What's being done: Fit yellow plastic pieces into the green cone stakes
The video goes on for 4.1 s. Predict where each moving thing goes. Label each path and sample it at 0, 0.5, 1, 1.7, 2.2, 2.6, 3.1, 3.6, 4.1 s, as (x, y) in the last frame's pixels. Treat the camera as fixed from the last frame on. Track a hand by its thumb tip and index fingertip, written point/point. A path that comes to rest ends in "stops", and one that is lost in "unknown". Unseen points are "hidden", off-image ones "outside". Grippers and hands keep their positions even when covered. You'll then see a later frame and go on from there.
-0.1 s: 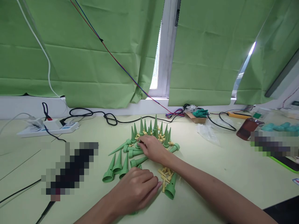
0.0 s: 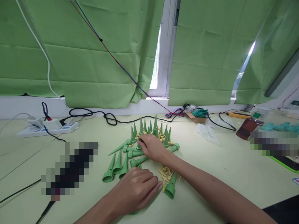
green cone stake with yellow valve: (139, 144) (139, 144) hidden hidden hidden (143, 139) stops
green cone stake: (135, 153) (135, 153) (132, 154) (130, 155) (137, 147) (153, 150) (151, 156) (147, 153) (146, 155)
left hand: (158, 181)/(154, 189) (159, 181)/(154, 190) (162, 193)/(153, 195) (160, 187)/(152, 198) (155, 179)/(154, 184) (146, 163)/(149, 152) (149, 162)/(151, 146) (148, 156)/(147, 148) (149, 154)/(147, 147)
right hand: (139, 142)/(141, 146) (138, 139)/(135, 133) (133, 153)/(133, 152) (135, 151)/(131, 153) (140, 151)/(135, 143) (154, 154)/(153, 143) (154, 156)/(150, 153) (156, 147)/(152, 146) (160, 147)/(155, 146)

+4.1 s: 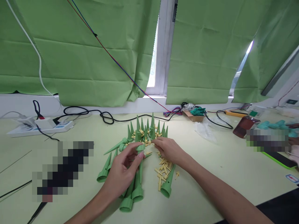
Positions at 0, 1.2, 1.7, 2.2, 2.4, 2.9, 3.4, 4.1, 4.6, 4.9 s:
yellow plastic valve piece: (149, 144) (153, 144) (152, 143) (145, 145) (145, 148) (145, 149) (145, 150) (147, 151) stops
left hand: (144, 154)/(143, 146) (146, 155)/(144, 146) (146, 154)/(140, 148) (145, 152)/(139, 151) (145, 153)/(139, 151) (144, 154)/(139, 151) (144, 155)/(138, 151) (146, 157)/(139, 151) (147, 158)/(141, 154) (147, 159)/(141, 154)
right hand: (157, 146)/(151, 145) (159, 146)/(155, 145) (155, 145)/(150, 143) (151, 147)/(144, 145) (151, 147)/(144, 147) (151, 147)/(145, 149) (150, 149)/(144, 151) (151, 148)/(147, 153) (149, 148)/(149, 156) (148, 149)/(150, 157)

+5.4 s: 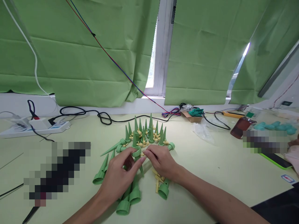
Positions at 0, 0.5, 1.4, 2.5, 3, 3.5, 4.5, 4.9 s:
left hand: (143, 158)/(138, 156) (141, 154)/(136, 155) (139, 155)/(138, 155) (139, 159)/(141, 155) (139, 159)/(141, 154) (133, 156)/(131, 154) (139, 155)/(136, 164) (140, 158)/(137, 165)
right hand: (145, 151)/(151, 160) (144, 154)/(144, 160) (143, 156)/(149, 162) (145, 152)/(156, 160) (147, 150)/(153, 160) stops

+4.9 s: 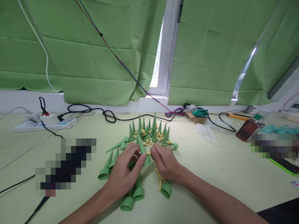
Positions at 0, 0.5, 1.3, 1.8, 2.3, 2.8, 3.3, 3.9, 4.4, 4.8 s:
left hand: (144, 155)/(141, 162) (146, 157)/(146, 158) (145, 153)/(146, 146) (145, 151)/(144, 146) (147, 156)/(143, 148) (146, 158)/(145, 155) (137, 148)/(139, 160) (142, 149)/(137, 163) (147, 157)/(143, 158) (147, 158)/(144, 155)
right hand: (151, 150)/(156, 159) (151, 149)/(159, 158) (154, 145)/(158, 154) (152, 148)/(156, 157) (152, 147)/(157, 156) (152, 148)/(159, 157) (153, 147)/(157, 157) (151, 150)/(154, 158) stops

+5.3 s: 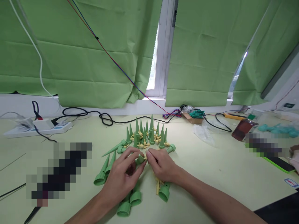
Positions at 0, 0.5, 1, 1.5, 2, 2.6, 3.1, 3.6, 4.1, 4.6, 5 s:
left hand: (143, 163)/(144, 161) (143, 164)/(147, 163) (141, 159)/(140, 150) (140, 153)/(141, 149) (142, 158)/(140, 151) (144, 162)/(141, 153) (142, 159)/(138, 149) (133, 149)/(138, 150) (139, 152)/(139, 148) (144, 159)/(138, 146) (144, 161)/(139, 145)

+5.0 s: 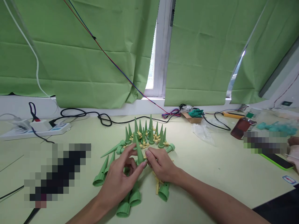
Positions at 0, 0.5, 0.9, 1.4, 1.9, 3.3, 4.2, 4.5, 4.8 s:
green cone stake: (140, 154) (140, 157) (141, 154) (142, 161) (144, 164) (142, 161) (143, 157) (144, 157) (140, 160)
left hand: (143, 162)/(138, 145) (144, 163)/(142, 157) (142, 159)/(142, 152) (139, 152)/(139, 149) (143, 158)/(139, 155) (143, 166)/(142, 171) (143, 164)/(145, 156) (137, 156)/(136, 167) (139, 154)/(135, 169)
right hand: (146, 152)/(153, 162) (147, 152)/(153, 165) (148, 149)/(153, 161) (146, 152)/(150, 162) (146, 152)/(153, 162) (144, 151)/(155, 167) (146, 146)/(152, 162) (147, 146)/(152, 160) (144, 152)/(148, 164)

